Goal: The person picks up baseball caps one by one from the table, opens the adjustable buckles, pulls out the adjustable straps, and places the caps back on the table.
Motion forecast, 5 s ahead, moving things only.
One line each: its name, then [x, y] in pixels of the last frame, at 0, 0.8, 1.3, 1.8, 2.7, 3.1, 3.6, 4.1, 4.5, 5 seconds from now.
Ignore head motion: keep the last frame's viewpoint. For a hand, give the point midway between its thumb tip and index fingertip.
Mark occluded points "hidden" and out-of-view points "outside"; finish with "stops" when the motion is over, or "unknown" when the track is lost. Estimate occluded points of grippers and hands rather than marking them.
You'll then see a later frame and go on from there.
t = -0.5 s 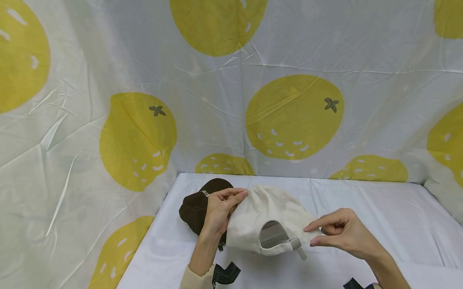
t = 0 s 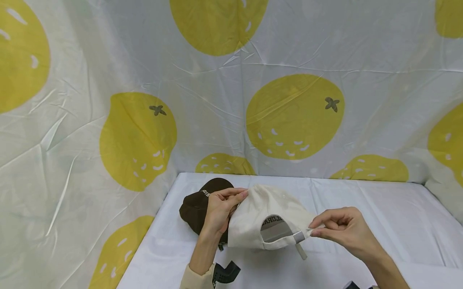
left hand: [243, 193] [241, 192] [250, 199] [267, 220] [284, 228] [285, 227] [276, 222] [276, 222] [277, 222] [282, 224]
right hand: [309, 233] [308, 231] [304, 228] [299, 227] [294, 226] [293, 226] [296, 219] [299, 219] [299, 223] [294, 228]

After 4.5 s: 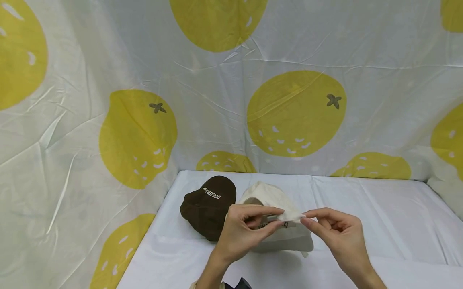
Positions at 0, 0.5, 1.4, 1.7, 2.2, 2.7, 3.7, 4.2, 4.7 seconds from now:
left hand: [278, 220] [283, 223] [285, 225] [286, 226] [281, 221] [280, 221] [264, 208] [262, 209] [268, 224]
right hand: [300, 222] [295, 226] [290, 229] [289, 229] [286, 229] stops

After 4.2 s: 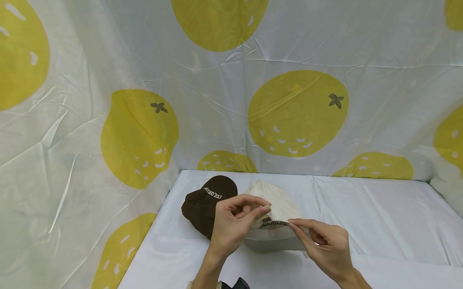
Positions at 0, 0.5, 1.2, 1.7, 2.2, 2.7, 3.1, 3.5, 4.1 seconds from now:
left hand: [264, 209] [270, 224] [277, 225] [280, 226] [284, 232] [282, 240] [276, 235] [274, 230] [273, 230]
right hand: [287, 228] [286, 229] [284, 234] [283, 238] stops

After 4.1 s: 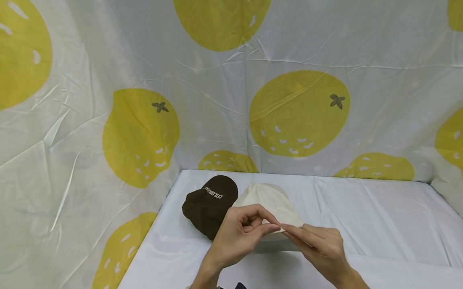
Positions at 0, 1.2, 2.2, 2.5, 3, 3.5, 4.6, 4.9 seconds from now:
left hand: [274, 230] [256, 214] [253, 210] [229, 201] [229, 200] [232, 203] [249, 213] [250, 214]

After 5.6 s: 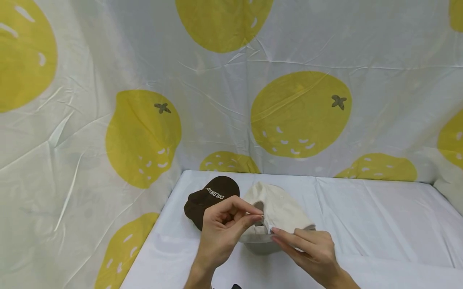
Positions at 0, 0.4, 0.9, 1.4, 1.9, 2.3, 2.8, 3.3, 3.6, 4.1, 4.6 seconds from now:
cream baseball cap with metal buckle: [273, 218] [273, 217] [273, 216] [273, 216] [272, 217] [273, 218] [278, 219] [289, 237] [291, 241] stops
left hand: [255, 218] [255, 218] [255, 218] [254, 217] [247, 208] [245, 206] [262, 209] [272, 212] [280, 212] [285, 214] [285, 212]
right hand: [271, 240] [271, 238] [272, 232] [275, 226] [279, 221] [285, 217] [294, 211] [298, 211] stops

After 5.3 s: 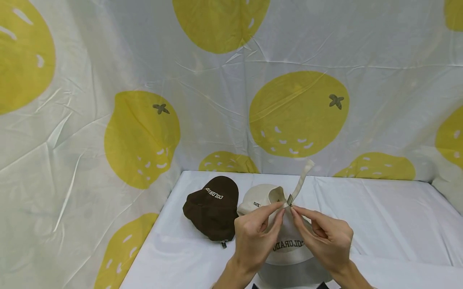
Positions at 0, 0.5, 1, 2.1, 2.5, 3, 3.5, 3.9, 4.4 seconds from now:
cream baseball cap with metal buckle: [287, 239] [288, 239] [288, 239] [289, 239] [287, 239] [286, 239] [283, 238] [279, 236] [276, 236]
left hand: [279, 209] [280, 210] [278, 210] [270, 207] [263, 204] [254, 201] [242, 194] [242, 196] [244, 204]
right hand: [292, 214] [293, 213] [295, 212] [299, 208] [300, 206] [304, 205] [309, 202] [304, 201] [300, 203]

